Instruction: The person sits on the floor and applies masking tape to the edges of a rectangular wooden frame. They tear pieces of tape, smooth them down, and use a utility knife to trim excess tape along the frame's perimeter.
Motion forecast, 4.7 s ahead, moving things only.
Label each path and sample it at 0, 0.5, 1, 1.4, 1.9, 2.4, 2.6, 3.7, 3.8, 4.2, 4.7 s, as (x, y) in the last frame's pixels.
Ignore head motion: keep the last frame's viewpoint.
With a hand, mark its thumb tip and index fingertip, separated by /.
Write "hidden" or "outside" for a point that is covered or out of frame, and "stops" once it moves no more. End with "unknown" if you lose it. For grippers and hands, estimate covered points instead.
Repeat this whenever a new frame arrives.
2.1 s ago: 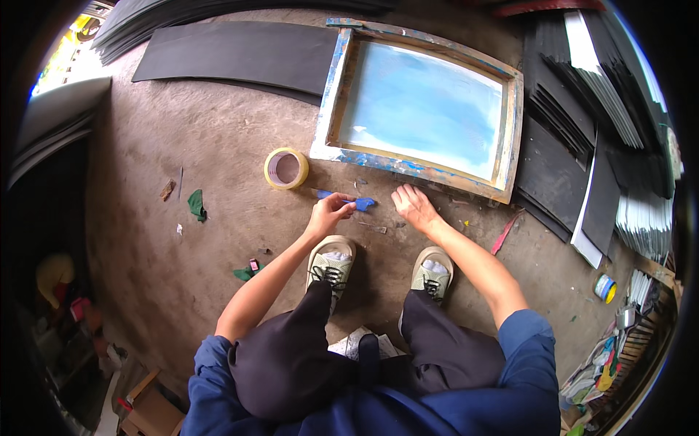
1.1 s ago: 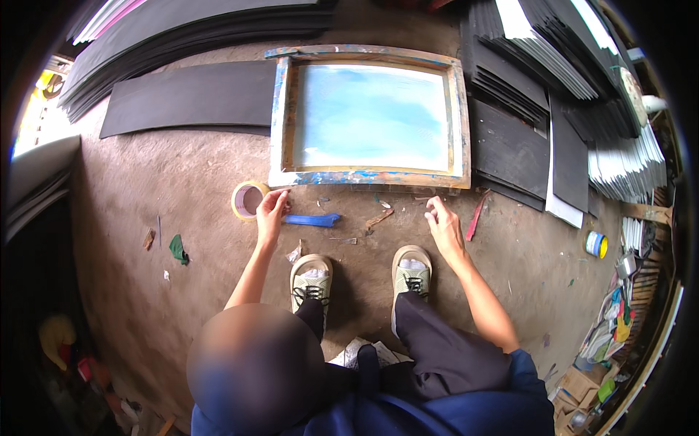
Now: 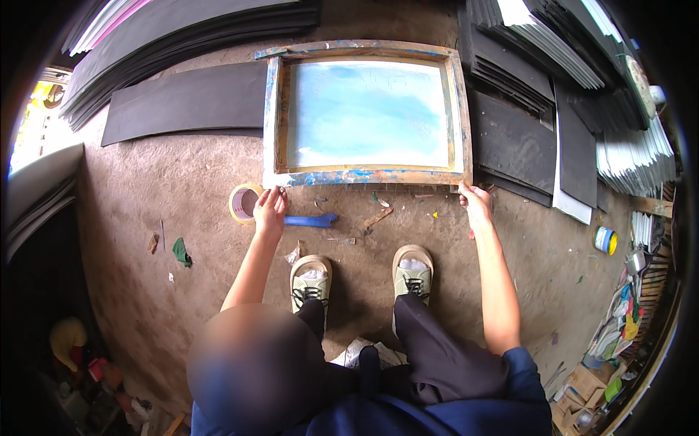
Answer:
strip of clear tape: (369, 189) (377, 180) (329, 157) (402, 23) (533, 163) (487, 213) (489, 202) (624, 139) (606, 120) (387, 112) (379, 133)
left hand: (275, 188)/(271, 186) (276, 186)/(272, 186) (227, 168)/(221, 179) (158, 117)/(166, 107) (588, 130)/(554, 90) (517, 145)/(486, 115) (526, 152)/(497, 105) (422, 153)/(418, 137) (373, 134)/(368, 125) (240, 147)/(240, 133) (261, 130)/(261, 133)
right hand: (459, 183)/(459, 188) (470, 172)/(474, 172) (433, 89)/(450, 85) unknown

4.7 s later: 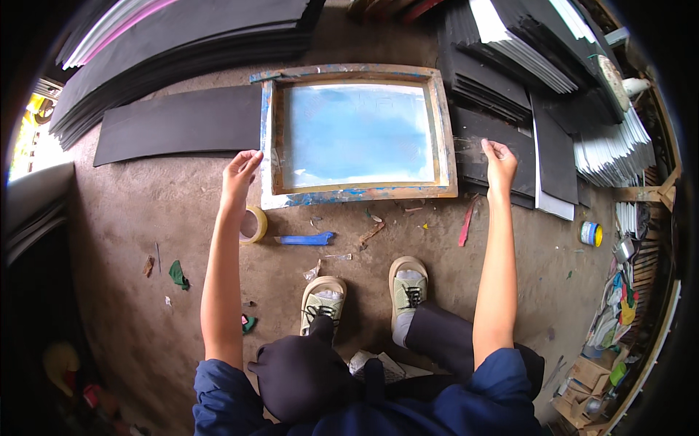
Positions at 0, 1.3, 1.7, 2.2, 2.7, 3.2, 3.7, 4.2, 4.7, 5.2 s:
strip of clear tape: (371, 153) (367, 182) (363, 199) (390, 173) (436, 163) (494, 108) (553, 138) (382, 170) (368, 171) (360, 185)
left hand: (260, 152)/(260, 155) (276, 171)/(270, 170) (272, 199)/(265, 199) (282, 165)/(271, 156) (320, 188)/(309, 161) (393, 152)/(384, 110) (427, 175)/(427, 163) (278, 180)/(277, 179) (268, 170)/(264, 165) (268, 181)/(254, 176)
right hand: (484, 140)/(485, 142) (468, 170)/(471, 175) (458, 197)/(462, 202) (510, 174)/(511, 176) (545, 138)/(546, 140) (579, 76)/(580, 74) (644, 118)/(644, 117) (483, 139)/(485, 143) (466, 154)/(467, 156) (450, 173)/(455, 176)

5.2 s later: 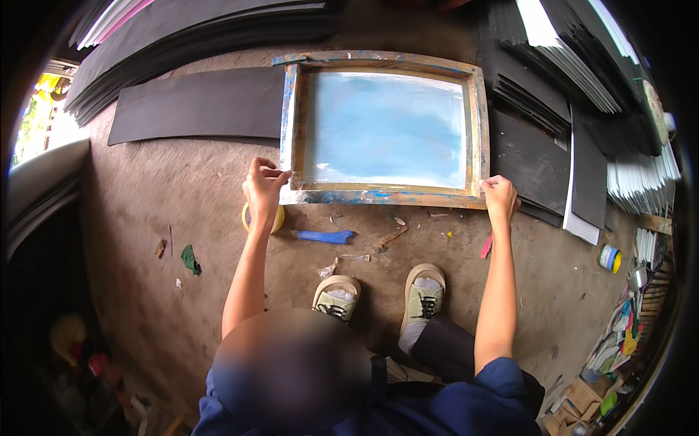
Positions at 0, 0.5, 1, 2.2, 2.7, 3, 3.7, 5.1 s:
left hand: (288, 173)/(272, 167) (291, 178)/(287, 166) (295, 173)/(298, 166) (302, 182)/(309, 160) (310, 199)/(313, 172) (300, 205)/(321, 179) (336, 216)/(349, 159) (294, 195)/(301, 161)
right hand: (483, 181)/(487, 185) (476, 190)/(479, 189) (474, 191)/(478, 190) (477, 190)/(477, 188) (482, 207)/(479, 187) (479, 206)/(470, 192) (425, 213)/(420, 194) (494, 204)/(493, 181)

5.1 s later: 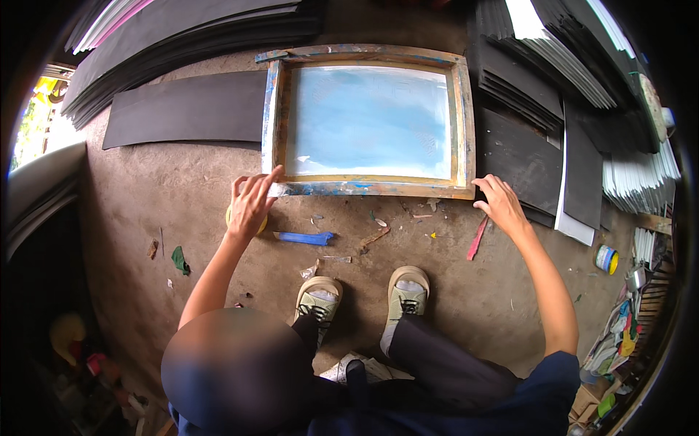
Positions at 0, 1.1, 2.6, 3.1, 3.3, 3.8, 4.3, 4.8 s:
left hand: (274, 198)/(278, 165) (271, 200)/(271, 197) (317, 213)/(285, 186) (287, 183)/(265, 175) (279, 185)/(265, 175) (268, 185)/(267, 175) (267, 187)/(266, 175) (296, 200)/(297, 176)
right hand: (478, 205)/(477, 180) (468, 200)/(465, 195) (453, 217)/(446, 183) (340, 212)/(319, 187) (437, 210)/(447, 178) (296, 204)/(281, 179) (336, 196)/(332, 174) (426, 197)/(417, 177)

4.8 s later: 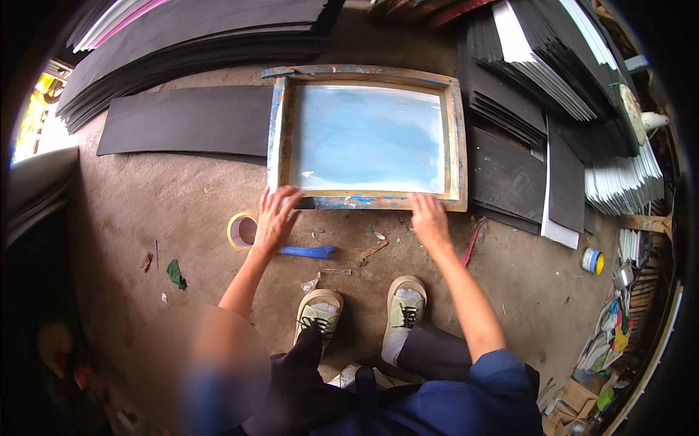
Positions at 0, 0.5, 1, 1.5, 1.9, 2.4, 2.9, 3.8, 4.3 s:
wooden screen-printing frame with blue mesh: (368, 138) (368, 138) (368, 138) (364, 140) (379, 131) (457, 127) (585, 22) (468, 92) (395, 147)
left hand: (298, 213)/(300, 189) (415, 207)/(421, 195) (412, 203)/(415, 198) (298, 211)/(304, 191) (323, 198)/(320, 167) (395, 244)/(347, 178) (560, 251)/(533, 185) (322, 160)/(309, 154) (300, 199)/(284, 191)
right hand: (420, 210)/(412, 192) (456, 219)/(467, 200) (452, 204)/(463, 199) (374, 210)/(374, 191) (373, 187)/(359, 161) (463, 201)/(461, 159) (546, 95)/(549, 73) (591, 211)/(560, 179) (468, 207)/(469, 205)

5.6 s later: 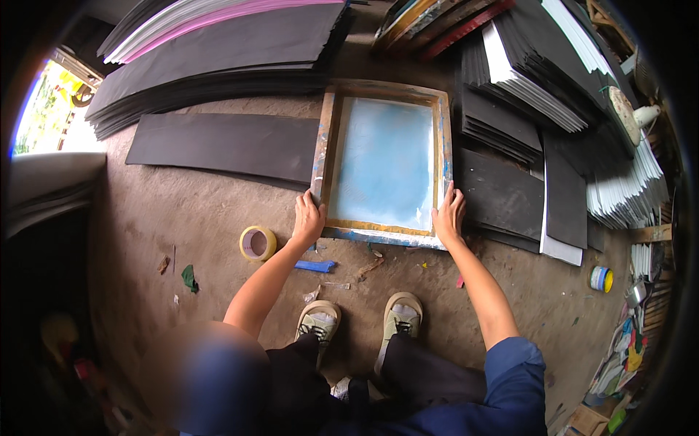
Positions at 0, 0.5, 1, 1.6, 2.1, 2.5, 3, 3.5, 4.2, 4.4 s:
roll of yellowish clear tape: (258, 243) (260, 241) (264, 224) (295, 267) (337, 312) (323, 342) (319, 326) (320, 339) stops
left hand: (323, 206)/(310, 191) (275, 255)/(266, 241) (260, 237)/(258, 228) (312, 304)/(251, 211) (306, 351)/(244, 247) (306, 345)/(274, 305) (294, 358)/(274, 283) (329, 351)/(300, 297) (304, 334)/(299, 308) (297, 330)/(291, 312)
right hand: (434, 208)/(454, 183) (308, 213)/(296, 196) (299, 225)/(276, 198) (344, 288)/(348, 194) (380, 339)/(423, 248) (350, 358)/(348, 322) (359, 344)/(362, 288) (335, 358)/(321, 324) (337, 364)/(331, 302) (335, 363)/(327, 307)

